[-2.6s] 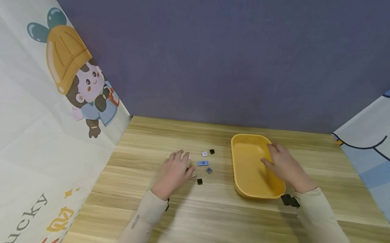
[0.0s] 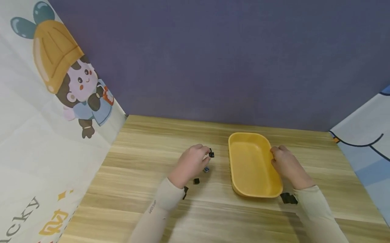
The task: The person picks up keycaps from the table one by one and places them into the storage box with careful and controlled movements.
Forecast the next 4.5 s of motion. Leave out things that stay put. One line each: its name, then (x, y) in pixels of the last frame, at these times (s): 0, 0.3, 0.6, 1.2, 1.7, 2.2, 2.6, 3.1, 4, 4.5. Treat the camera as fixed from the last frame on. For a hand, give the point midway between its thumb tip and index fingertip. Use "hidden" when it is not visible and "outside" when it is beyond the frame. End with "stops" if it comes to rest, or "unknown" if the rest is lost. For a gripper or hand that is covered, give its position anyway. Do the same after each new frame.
black square keycap: (211, 155) (229, 156) (238, 158) (238, 179) stops
long blue keycap: (201, 163) (201, 163) (201, 163) (201, 163) (201, 163) (201, 163) (201, 163) (201, 162) (202, 160) (215, 157)
left hand: (212, 156) (229, 157) (238, 159) (239, 161) (223, 157) (203, 158) (199, 163) (197, 165) (199, 164) (211, 159)

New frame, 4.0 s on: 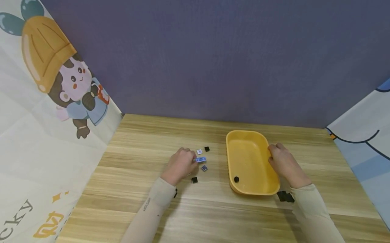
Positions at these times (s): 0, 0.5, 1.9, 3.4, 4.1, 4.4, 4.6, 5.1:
long blue keycap: (200, 159) (213, 156) (235, 167) stops
white square keycap: (199, 151) (199, 151) (199, 151) (199, 152) (199, 152) (204, 153) (209, 155) (224, 160)
left hand: (197, 163) (209, 158) (234, 160) (197, 155) (199, 155) (204, 155) (209, 156) (224, 162)

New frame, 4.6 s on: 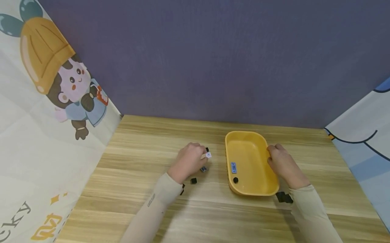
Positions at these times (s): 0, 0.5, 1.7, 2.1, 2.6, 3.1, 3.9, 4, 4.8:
white square keycap: (208, 155) (223, 161) (234, 176) stops
small blue-gray keycap: (204, 169) (204, 169) (204, 169) (204, 169) (204, 169) (204, 168) (215, 162) (219, 160) (227, 169)
left hand: (208, 157) (224, 163) (221, 163) (210, 161) (202, 173) (203, 174) (215, 164) (220, 163) (239, 168)

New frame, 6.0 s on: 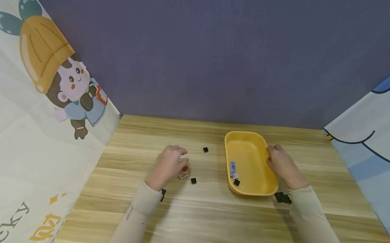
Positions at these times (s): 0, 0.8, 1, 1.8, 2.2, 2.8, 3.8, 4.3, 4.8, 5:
white square keycap: (182, 157) (181, 156) (181, 156) (199, 154) (231, 168) (237, 170) (239, 177) stops
left hand: (189, 158) (181, 159) (181, 159) (199, 158) (231, 169) (237, 174) (200, 160) (179, 165) (180, 174) (180, 173)

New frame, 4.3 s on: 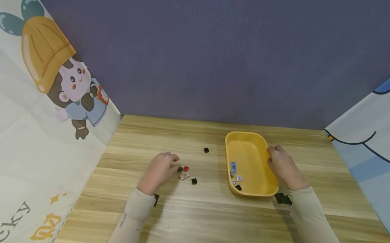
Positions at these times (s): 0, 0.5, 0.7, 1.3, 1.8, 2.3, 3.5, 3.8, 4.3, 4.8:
black square keycap: (180, 169) (180, 169) (180, 168) (181, 168) (182, 167) (184, 164) (246, 159) (246, 161) (243, 176) (243, 176)
left hand: (180, 165) (180, 174) (181, 174) (181, 172) (182, 171) (185, 167) (247, 163) (248, 164) (236, 159) (209, 151)

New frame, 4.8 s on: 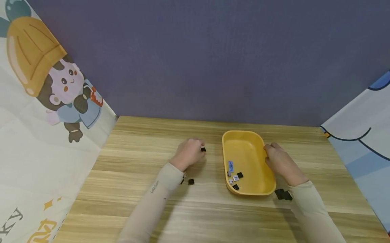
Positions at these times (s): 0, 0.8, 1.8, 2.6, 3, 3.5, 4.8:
black square keycap: (204, 149) (203, 149) (209, 152) (240, 161) (250, 171) stops
left hand: (206, 151) (204, 152) (209, 155) (238, 163) (243, 160) (222, 157) (178, 182)

